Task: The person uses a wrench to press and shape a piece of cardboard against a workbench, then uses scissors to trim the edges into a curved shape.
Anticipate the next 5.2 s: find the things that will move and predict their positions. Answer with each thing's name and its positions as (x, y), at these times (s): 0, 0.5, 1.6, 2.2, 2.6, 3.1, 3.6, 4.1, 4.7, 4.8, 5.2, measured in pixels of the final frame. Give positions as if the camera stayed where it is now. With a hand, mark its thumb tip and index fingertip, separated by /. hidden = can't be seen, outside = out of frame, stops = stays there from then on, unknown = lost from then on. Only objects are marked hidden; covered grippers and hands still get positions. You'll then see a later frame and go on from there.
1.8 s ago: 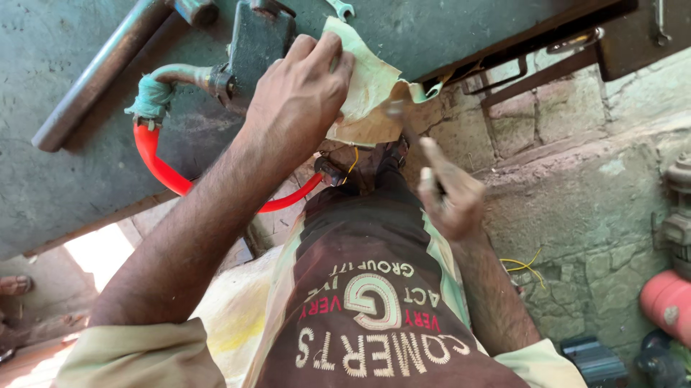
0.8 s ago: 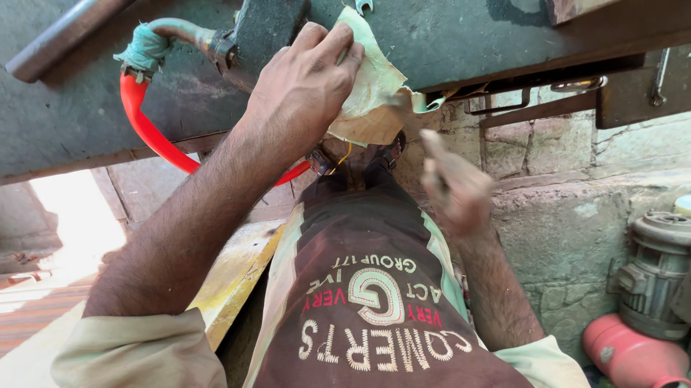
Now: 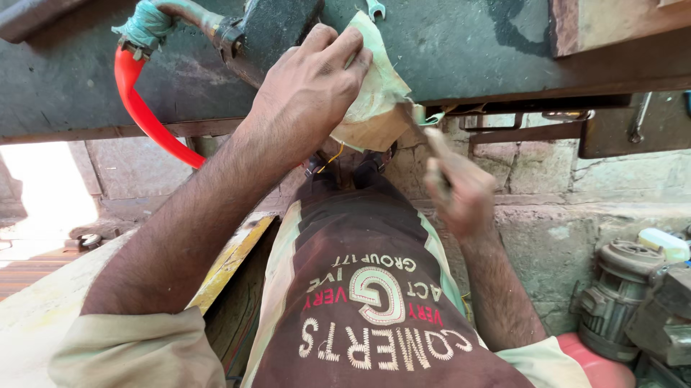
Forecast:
brown cardboard sheet: (377, 91) (374, 89) (371, 81) (369, 79) (369, 83) (370, 74) (370, 77) (368, 79) (370, 75) (372, 77) (372, 71)
large open-ended wrench: (428, 144) (439, 129) (449, 73) (467, 53) (446, 61) (461, 36) (443, 10) (421, 19) (426, 9) (419, 20) (427, 6)
left hand: (342, 88)/(363, 46) (336, 98)/(358, 47) (334, 94)/(357, 44) (330, 93)/(354, 43) (329, 96)/(354, 43) (333, 93)/(354, 45) stops
right hand: (434, 157)/(437, 128) (440, 148)/(439, 120) (471, 79)/(469, 72) (476, 66)/(472, 58) (472, 60)/(462, 60) (480, 50)/(468, 47) (467, 10)/(457, 7) (461, 9)/(445, 12) (460, 9)/(444, 10) (463, 14)/(444, 15) outside/(445, 3)

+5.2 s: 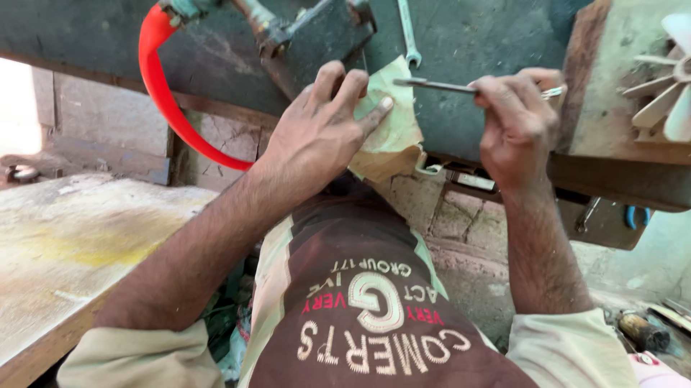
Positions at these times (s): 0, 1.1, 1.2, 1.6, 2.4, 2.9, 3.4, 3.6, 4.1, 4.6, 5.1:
brown cardboard sheet: (392, 124) (389, 131) (391, 130) (388, 132) (385, 134) (371, 143) (368, 143) (364, 144) (317, 213) (96, 85) (158, 79)
large open-ended wrench: (458, 88) (414, 196) (428, 204) (411, 197) (411, 198) (468, 63) stops
metal tool drawer: hidden hidden hidden hidden hidden hidden (482, 224) (482, 224) (482, 224) (477, 171) (468, 223)
left hand: (350, 131)/(384, 98) (353, 132)/(387, 110) (353, 131)/(387, 111) (354, 133)/(386, 108) (351, 134)/(384, 111) (343, 153)/(321, 98) (329, 158)/(313, 129) (326, 158)/(318, 133) (308, 246)/(332, 223) (127, 151)/(117, 90) (175, 139)/(172, 86)
right hand: (485, 90)/(472, 88) (422, 219)/(424, 200) (425, 220)/(428, 201) (419, 223)/(424, 203) (415, 218)/(417, 203) (453, 166)/(494, 132) (399, 168)/(412, 154) (400, 176)/(411, 163) (349, 305)/(383, 273) (425, 175)/(457, 156) (447, 258)/(444, 242)

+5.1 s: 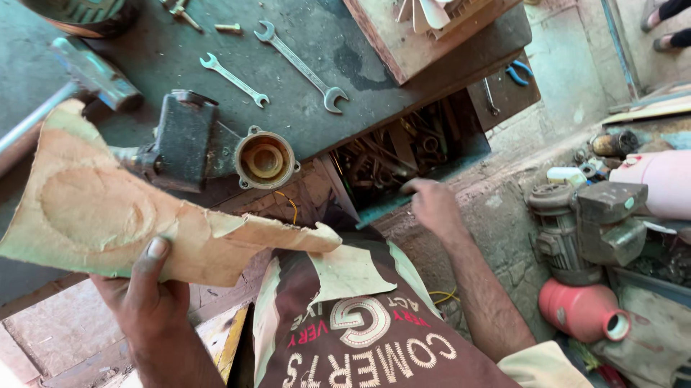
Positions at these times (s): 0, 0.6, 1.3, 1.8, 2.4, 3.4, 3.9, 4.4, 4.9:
brown cardboard sheet: (119, 213) (105, 208) (79, 222) (70, 230) (125, 286) (163, 331) (97, 274) (79, 263) (97, 185)
flat metal file: hidden (354, 167) (382, 154) (405, 143) (440, 129) (442, 144) stops
left hand: (158, 244)/(131, 213) (143, 240)/(115, 206) (120, 256)/(89, 221) (120, 264)/(74, 228) (168, 318)/(169, 284) (200, 357)/(158, 318) (136, 310)/(97, 261) (152, 287)/(69, 285) (161, 212)/(131, 159)
right hand: (417, 195)/(406, 186) (351, 212)/(362, 187) (356, 200)/(365, 179) (424, 166)/(416, 155) (452, 140)/(441, 131) (343, 200)/(353, 177) (353, 196)/(371, 180) (368, 202)/(379, 189) (435, 201)/(436, 195)

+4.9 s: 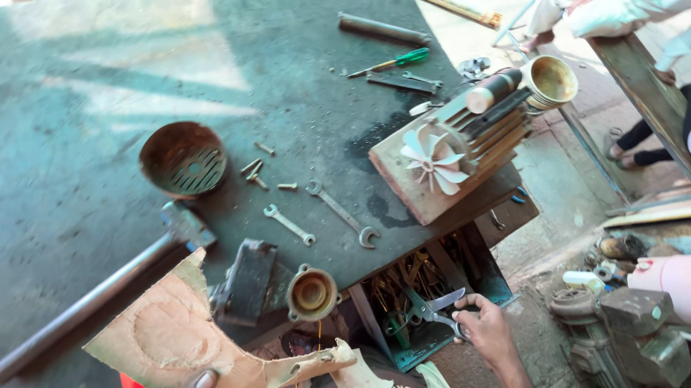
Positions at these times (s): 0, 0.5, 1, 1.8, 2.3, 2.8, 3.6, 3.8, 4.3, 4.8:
brown cardboard sheet: (178, 334) (168, 307) (397, 326) (388, 296) (324, 290) (358, 317) outside outside (277, 368) (285, 315)
large metal scissors: (430, 311) (479, 282) (380, 241) (463, 210) (508, 194) (404, 156) (369, 221) (377, 191) (368, 191) (382, 219)
left hand: (226, 354)/(202, 308) (267, 345)/(253, 293) outside/(385, 301) (401, 345)/(393, 317) (363, 293)/(338, 275) outside outside (290, 387)/outside (317, 370)/outside (322, 322)/(266, 340)
right hand: (456, 315)/(455, 308) (534, 307)/(540, 288) (478, 287)/(492, 279) (398, 307)/(393, 294) (496, 245)/(486, 236) (397, 236)/(400, 219) (431, 259)/(385, 250) (428, 209)/(396, 218) (425, 207)/(387, 212) (430, 236)/(396, 239)

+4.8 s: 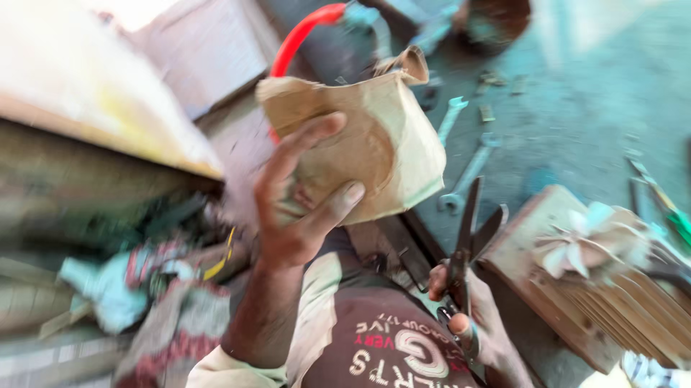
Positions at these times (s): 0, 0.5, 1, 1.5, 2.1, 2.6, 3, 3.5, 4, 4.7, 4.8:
brown cardboard sheet: (356, 145) (546, 88) (549, 171) (551, 178) (558, 192) (532, 189) (518, 159) (542, 101) (554, 94) (541, 75) (530, 46)
large metal scissors: (462, 261) (465, 280) (460, 276) (469, 288) (476, 286) (485, 284) (492, 253) (517, 210) (535, 200) (529, 176) (556, 161)
left hand: (352, 190)/(329, 129) (502, 127)/(561, 51) (505, 198)/(584, 131) (512, 216)/(581, 139) (514, 220)/(594, 155) (482, 220)/(575, 168) (476, 197)/(556, 134) (497, 147)/(591, 63) (507, 142)/(597, 61) (497, 118)/(586, 37) (493, 84)/(586, 3)
right hand: (460, 324)/(435, 285) (427, 330)/(422, 294) (410, 326)/(411, 277) (409, 335)/(420, 301) (408, 301)/(421, 311) (433, 340)/(437, 289) (441, 306)/(438, 274) (465, 264)/(460, 232) (474, 261)/(469, 232) (468, 217)/(470, 221) (496, 189)/(489, 199)

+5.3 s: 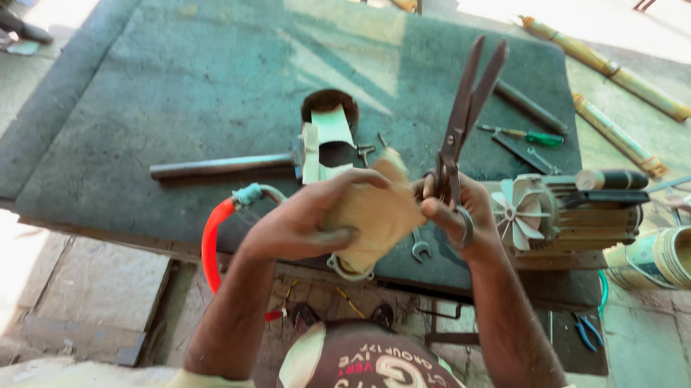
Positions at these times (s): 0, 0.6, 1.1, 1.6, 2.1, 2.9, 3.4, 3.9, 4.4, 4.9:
brown cardboard sheet: (373, 216) (395, 175) (408, 178) (405, 181) (399, 184) (398, 204) (404, 213) (400, 212) (400, 207) (405, 195)
large metal scissors: (453, 145) (496, 201) (442, 256) (438, 254) stops
left hand: (353, 238)/(381, 184) (390, 201)/(385, 163) (402, 210)/(398, 167) (399, 212)/(394, 170) (391, 212)/(388, 170) (387, 227)/(398, 184) (389, 235)/(407, 193) (383, 229)/(404, 186) (373, 227)/(403, 176) (378, 213)/(384, 196)
right hand: (427, 207)/(428, 195) (466, 268)/(445, 236) (430, 303)/(427, 290) (425, 309)/(428, 298) (413, 305)/(422, 297) (432, 317)/(431, 302) (439, 317)/(418, 293) (440, 320)/(432, 299) (435, 318)/(439, 301) (417, 312)/(421, 302)

